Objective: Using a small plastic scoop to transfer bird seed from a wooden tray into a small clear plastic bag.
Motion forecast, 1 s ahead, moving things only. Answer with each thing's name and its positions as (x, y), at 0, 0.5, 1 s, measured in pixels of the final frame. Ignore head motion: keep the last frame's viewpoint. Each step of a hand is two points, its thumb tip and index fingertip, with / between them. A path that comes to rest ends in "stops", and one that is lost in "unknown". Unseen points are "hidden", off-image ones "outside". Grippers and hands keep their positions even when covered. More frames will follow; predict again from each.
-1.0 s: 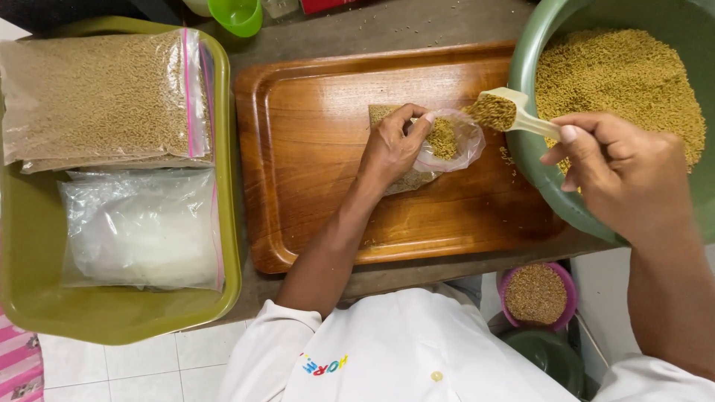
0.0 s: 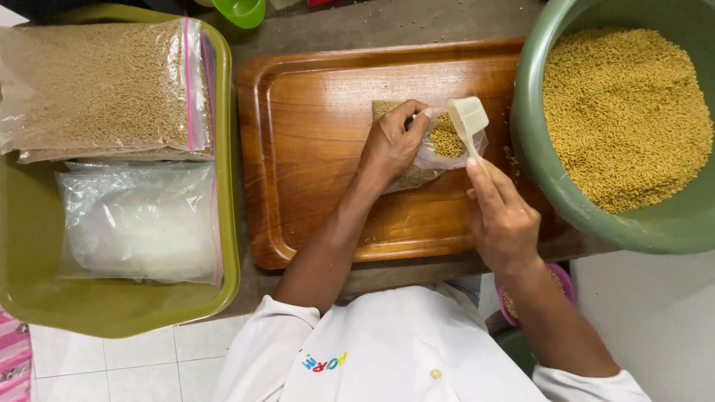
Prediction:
small cream plastic scoop: (469, 127) (468, 126) (463, 142)
left hand: (429, 116)/(438, 124) (438, 121)/(435, 113) (442, 127)/(426, 114)
right hand: (477, 185)/(467, 162) (451, 164)/(452, 157) (456, 179)/(452, 173)

